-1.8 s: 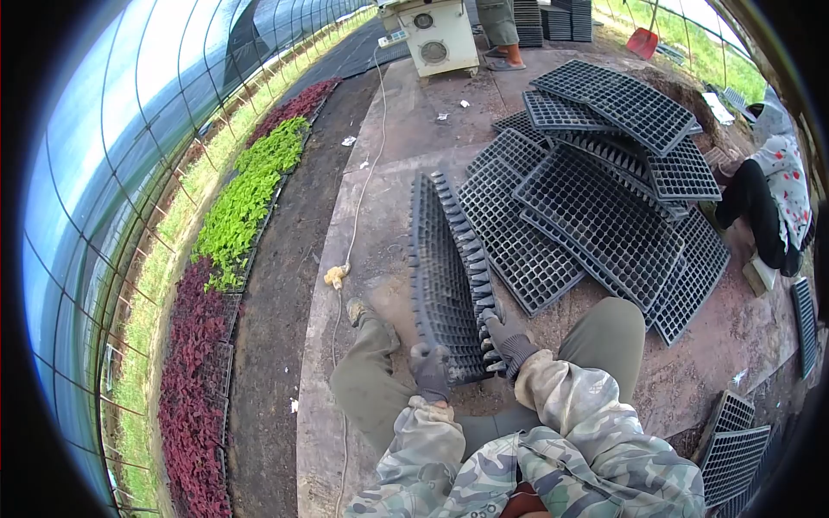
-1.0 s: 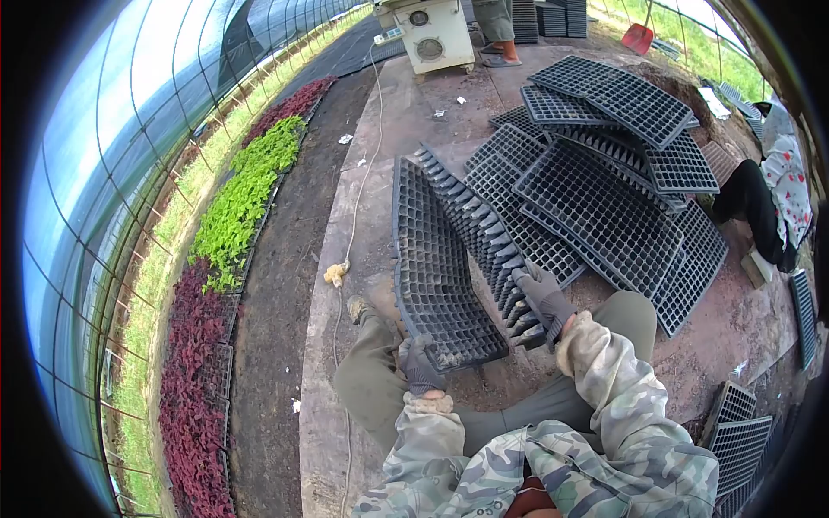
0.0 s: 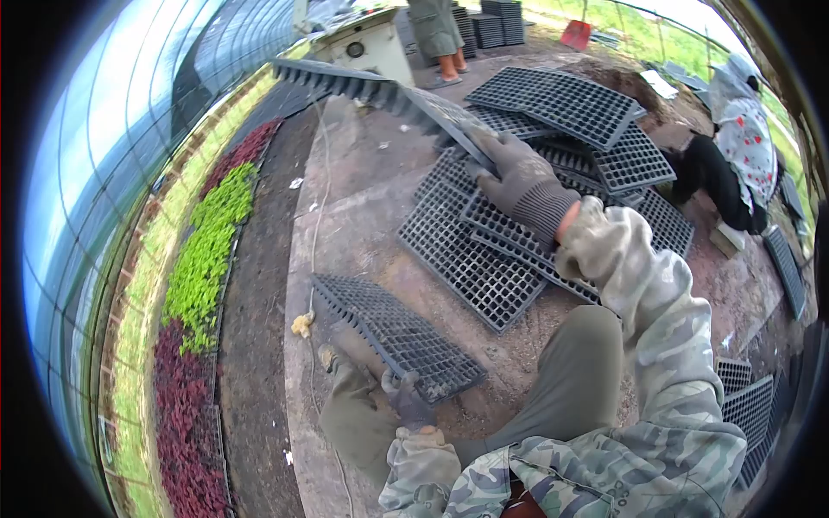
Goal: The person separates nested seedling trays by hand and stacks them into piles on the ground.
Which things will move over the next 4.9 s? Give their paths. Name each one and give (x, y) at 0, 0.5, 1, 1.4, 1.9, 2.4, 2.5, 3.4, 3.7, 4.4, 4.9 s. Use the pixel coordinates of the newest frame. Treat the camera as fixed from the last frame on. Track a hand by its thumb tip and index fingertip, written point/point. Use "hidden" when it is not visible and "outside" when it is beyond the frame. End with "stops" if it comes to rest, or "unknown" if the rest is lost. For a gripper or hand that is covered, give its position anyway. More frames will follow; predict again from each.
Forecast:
black seedling tray: (408, 104) (546, 104) (546, 104) (546, 104) hidden hidden hidden hidden hidden hidden hidden
black seedling tray: (395, 337) (408, 330) (403, 229) (514, 89) (548, 100) (581, 113) stops
left hand: (412, 375)/(401, 364) (425, 369)/(406, 350) (356, 310)/(346, 276) (434, 296)/(429, 288) (482, 340)/(474, 325) (505, 299)/(510, 283) (532, 291)/(535, 278) (602, 327)/(609, 318) (644, 370)/(646, 358) (580, 320)/(583, 313) (587, 332)/(588, 322)
right hand: (478, 170)/(469, 129) (485, 232)/(499, 208) (492, 226)/(477, 239) (565, 119)/(546, 124) (540, 385)/(539, 372) (617, 371)/(614, 357) (678, 373)/(687, 369) unknown

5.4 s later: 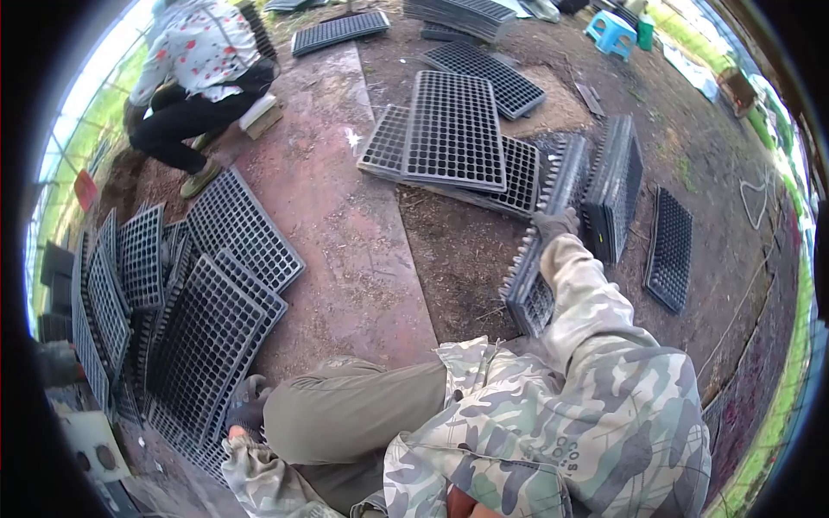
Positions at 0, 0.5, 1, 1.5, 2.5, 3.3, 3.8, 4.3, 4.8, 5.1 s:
stack of nested black seedling trays: (547, 233) (574, 259) (574, 266) (563, 266) (139, 440) outside (277, 508) (271, 494) (269, 506) outside
left hand: (269, 393)/(261, 383) (258, 393)/(251, 386) (258, 393)/(252, 383) (252, 392)/(248, 383) (216, 456)/(201, 448) outside (307, 508)/(298, 507) (299, 499)/(287, 499) (290, 504)/(282, 501) (302, 514)/(302, 511)
right hand: (535, 216)/(569, 214) (593, 238)/(593, 232) (595, 261)/(599, 243) (573, 272)/(580, 249) (178, 393)/(127, 367) outside outside/(261, 505) (273, 511)/(269, 504) (260, 501)/(265, 495) (246, 488)/(253, 487)

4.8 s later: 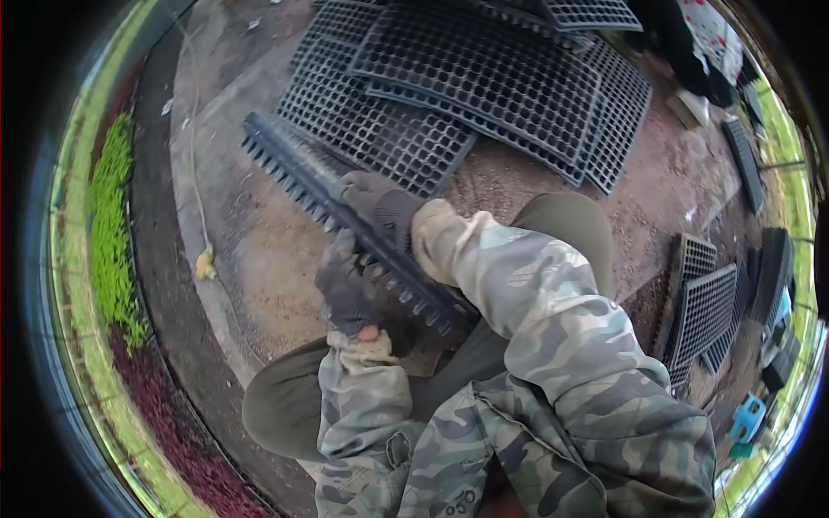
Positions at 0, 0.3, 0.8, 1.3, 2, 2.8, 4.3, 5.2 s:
stack of nested black seedling trays: (350, 220) (330, 245) (330, 237) (332, 257) (341, 240) (329, 232) (333, 232) (324, 256)
black seedling tray: hidden (369, 196) (365, 214) (348, 177) hidden outside stops
black seedling tray: hidden hidden hidden hidden hidden hidden (361, 172) (334, 165)
left hand: (356, 248)/(352, 229) (327, 257)/(328, 253) (338, 223)/(297, 233) (310, 253)/(285, 246) (325, 233)/(297, 230) (326, 220)/(315, 214) (345, 223)/(300, 221) (317, 240)/(283, 230)
right hand: (331, 191)/(338, 193) (352, 166)/(353, 176) (337, 194)/(340, 199) (338, 172)/(340, 184) outside (349, 223)/(351, 206) (399, 203)/(389, 185) (373, 171)/(357, 151)

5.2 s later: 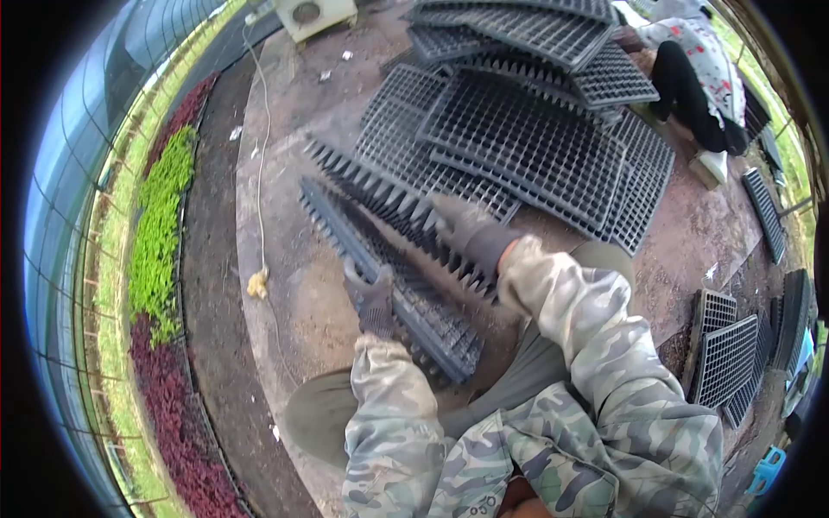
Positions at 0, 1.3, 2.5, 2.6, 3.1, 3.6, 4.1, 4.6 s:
stack of nested black seedling trays: (389, 285) (390, 268) (399, 277) (396, 280) (402, 282) (382, 293) (401, 284) (409, 285)
black seedling tray: (402, 214) hidden outside stops
black seedling tray: hidden hidden (427, 283) (426, 283) (429, 281) (447, 258) (427, 254) outside
left hand: (386, 269)/(355, 257) (383, 253)/(373, 246) (407, 262)/(383, 257) (405, 262)/(382, 257) (418, 268)/(394, 261) (401, 290)/(382, 286) (406, 270)/(392, 270) (413, 262)/(395, 261)
right hand: (443, 217)/(432, 200) (401, 271)/(405, 265) (387, 223)/(402, 211) (378, 214)/(396, 209) (370, 195)/(388, 191) (425, 165)/(439, 171) (411, 205)/(421, 203) (378, 35)/outside

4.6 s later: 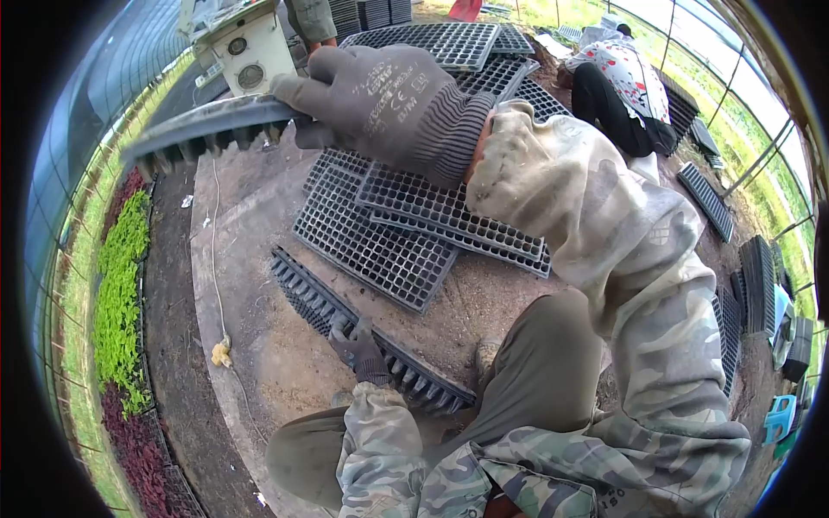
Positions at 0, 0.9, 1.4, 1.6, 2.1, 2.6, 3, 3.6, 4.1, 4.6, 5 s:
stack of nested black seedling trays: (363, 339) (361, 331) (355, 347) (347, 346) (302, 334) (327, 337) (330, 335) (319, 326) (335, 338) (328, 352) (343, 323)
black seedling tray: (240, 123) (475, 68) stops
black seedling tray: hidden hidden (364, 301) (356, 316) (309, 315) (345, 305) (351, 300) (333, 312) (369, 309) (325, 289) (351, 193)
left hand: (364, 317)/(347, 318) (360, 318)/(347, 315) (359, 321)/(347, 323) (349, 328)/(339, 328) (332, 337)/(301, 342) (347, 333)/(320, 335) (342, 336)/(326, 340) (336, 332)/(311, 328) (329, 334)/(300, 321) (317, 339)/(294, 328) (337, 326)/(308, 313)
right hand: (311, 129)/(297, 82) (370, 308)/(381, 307) (385, 307)/(391, 307) (379, 332)/(388, 325) (356, 352)/(362, 341) (373, 306)/(377, 301) (366, 289)/(376, 297) (344, 322)/(347, 319) (371, 305)/(373, 307) (346, 318)/(353, 315) (421, 258)/(416, 224)

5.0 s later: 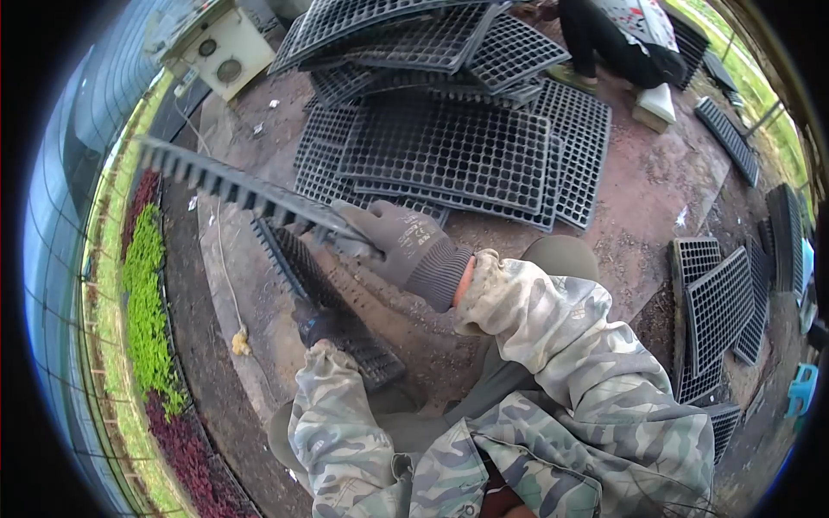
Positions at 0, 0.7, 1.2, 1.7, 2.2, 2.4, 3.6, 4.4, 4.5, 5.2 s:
stack of nested black seedling trays: (330, 304) (327, 308) (318, 305) (313, 302) (312, 300) (313, 299) (305, 315) (307, 331) (305, 336) (198, 284)
black seedling tray: (266, 197) (611, 113) (583, 203) stops
black seedling tray: hidden hidden hidden hidden hidden hidden (306, 296) (311, 292) (319, 287) (310, 237)
left hand: (323, 309)/(296, 299) (319, 314)/(295, 302) (314, 304)/(306, 303) (312, 303)/(318, 302) (311, 302)/(316, 302) (318, 306)/(320, 297) (291, 293)/(290, 296) (313, 324)/(295, 322) (300, 333)/(290, 336) (169, 318)/(173, 310)
right hand: (355, 247)/(347, 209) (627, 188)/(641, 169) (374, 230)/(386, 217) (328, 315)/(337, 313) (332, 307)/(337, 299) (310, 286)/(311, 283) (317, 297)/(328, 289) (334, 298)/(344, 294) (337, 283)/(344, 281) (345, 284)/(349, 272)

